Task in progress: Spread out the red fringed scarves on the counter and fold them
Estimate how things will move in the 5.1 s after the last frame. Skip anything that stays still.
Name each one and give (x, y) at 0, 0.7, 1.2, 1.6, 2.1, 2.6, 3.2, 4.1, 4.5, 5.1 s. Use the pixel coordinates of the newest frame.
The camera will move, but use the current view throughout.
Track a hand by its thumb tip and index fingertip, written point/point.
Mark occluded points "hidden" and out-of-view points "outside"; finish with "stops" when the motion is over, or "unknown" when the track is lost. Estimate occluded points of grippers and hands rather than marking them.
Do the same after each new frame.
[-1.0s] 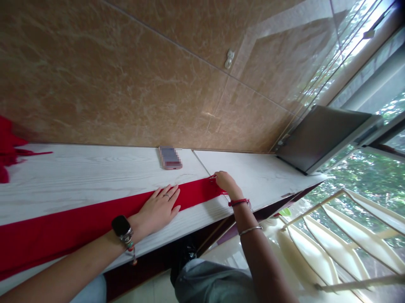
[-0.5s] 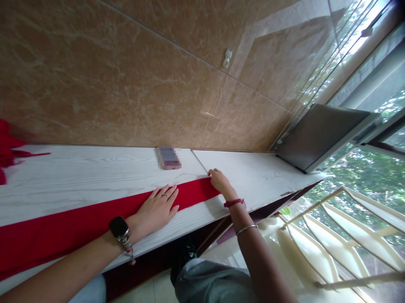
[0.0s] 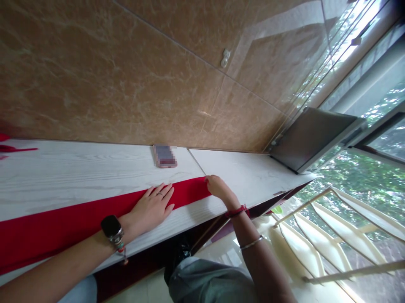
long red fringed scarf: (70, 224) (69, 225) (70, 224) (69, 226) (69, 225) (68, 226) (68, 227) outside outside outside
left hand: (170, 205)/(174, 189) (171, 205)/(174, 189) (171, 205)/(174, 190) (170, 205)/(173, 189) (170, 204)/(173, 189) (171, 205)/(174, 189) (171, 205)/(173, 190) (146, 226)/(147, 201) (101, 240)/(110, 210) (85, 238)/(116, 223)
right hand: (210, 183)/(205, 183) (212, 184)/(204, 185) (216, 182)/(209, 182) (228, 183)/(221, 181) (225, 182)/(220, 185) (222, 182)/(216, 184) (225, 184)/(218, 182) (169, 199)/(165, 186) (161, 202)/(156, 186) (165, 208)/(145, 204)

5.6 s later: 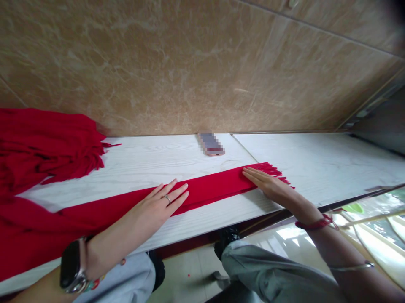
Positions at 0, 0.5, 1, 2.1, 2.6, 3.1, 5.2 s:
long red fringed scarf: (108, 212) (112, 211) (113, 212) (108, 217) (123, 202) (154, 206) (157, 190)
left hand: (159, 205)/(189, 198) (159, 208)/(188, 202) (189, 216)/(190, 192) (194, 211)/(195, 191) (174, 207)/(177, 188) (101, 212)/(98, 184) (83, 193)/(100, 194)
right hand: (258, 183)/(241, 174) (272, 177)/(255, 168) (199, 199)/(191, 182) (223, 177)/(217, 165) (235, 175)/(227, 165) (252, 171)/(244, 161) (234, 187)/(220, 184)

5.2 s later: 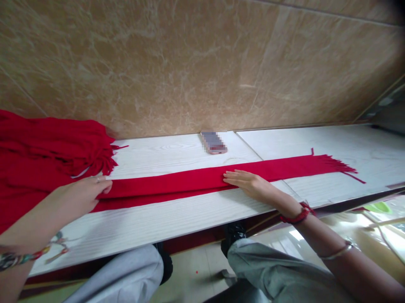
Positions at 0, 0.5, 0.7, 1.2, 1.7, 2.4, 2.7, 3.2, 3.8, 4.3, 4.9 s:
long red fringed scarf: (161, 189) (163, 188) (163, 189) (167, 185) (169, 185) (171, 184) (169, 185) (169, 185) (168, 186) (173, 185) (173, 184)
right hand: (236, 184)/(222, 182) (237, 187)/(224, 184) (238, 189)/(224, 188) (198, 191)/(194, 173) (238, 179)/(234, 166) (242, 170)/(236, 159) (283, 165)/(275, 161) (305, 158)/(303, 153) (236, 177)/(229, 165) (292, 162)/(289, 157) (297, 147)/(291, 144)

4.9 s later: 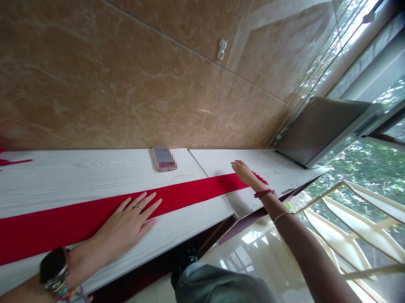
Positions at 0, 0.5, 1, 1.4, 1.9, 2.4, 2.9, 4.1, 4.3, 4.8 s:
long red fringed scarf: (101, 215) (100, 219) (92, 222) (95, 220) (98, 220) (91, 220) (91, 219) (99, 215) (103, 213) (96, 216)
left hand: (154, 219)/(160, 201) (105, 240)/(114, 212) (40, 250)/(97, 225) (47, 242)/(101, 224) (23, 257)/(101, 230) (87, 247)/(105, 216) (99, 232)/(111, 209) (155, 209)/(146, 197) (162, 200)/(149, 196) (152, 207)/(149, 190)
right hand: (232, 167)/(229, 164) (151, 210)/(145, 196) (145, 222)/(129, 219) (154, 219)/(132, 217) (153, 222)/(135, 219) (127, 239)/(123, 213) (189, 201)/(186, 189) (238, 180)/(236, 174) (241, 179)/(240, 174) (190, 182)/(185, 176)

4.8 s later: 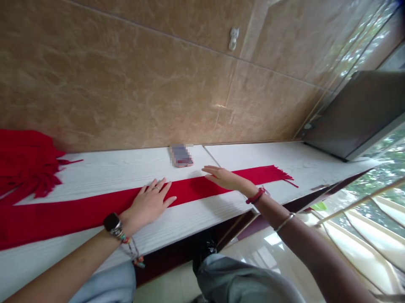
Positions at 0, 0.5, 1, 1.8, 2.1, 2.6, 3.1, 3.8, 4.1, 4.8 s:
long red fringed scarf: (130, 203) (129, 206) (123, 210) (114, 211) (107, 213) (117, 210) (122, 208) (127, 207) (125, 205) (130, 206)
left hand: (172, 198)/(169, 183) (110, 217)/(114, 197) (50, 228)/(55, 207) (36, 238)/(58, 215) (63, 232)/(77, 206) (99, 233)/(112, 209) (110, 226)/(122, 207) (149, 219)/(154, 199) (165, 212)/(167, 194) (128, 219)/(137, 200)
right hand: (207, 176)/(202, 170) (133, 215)/(131, 198) (72, 237)/(64, 224) (61, 262)/(49, 245) (111, 230)/(105, 210) (133, 226)/(125, 209) (146, 211)/(141, 195) (166, 201)/(163, 187) (198, 189)/(194, 177) (160, 207)/(153, 193)

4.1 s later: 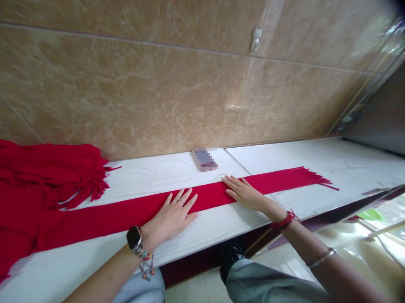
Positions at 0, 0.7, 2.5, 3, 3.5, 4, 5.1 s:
long red fringed scarf: (161, 206) (167, 207) (149, 214) (155, 211) (158, 211) stops
left hand: (199, 214)/(197, 196) (167, 219)/(171, 201) unknown
right hand: (227, 191)/(221, 180) (193, 208)/(185, 196) (86, 252)/(78, 239) (87, 252)/(81, 238) (92, 248)/(80, 241) (93, 247)/(78, 245) (90, 252)/(93, 226)

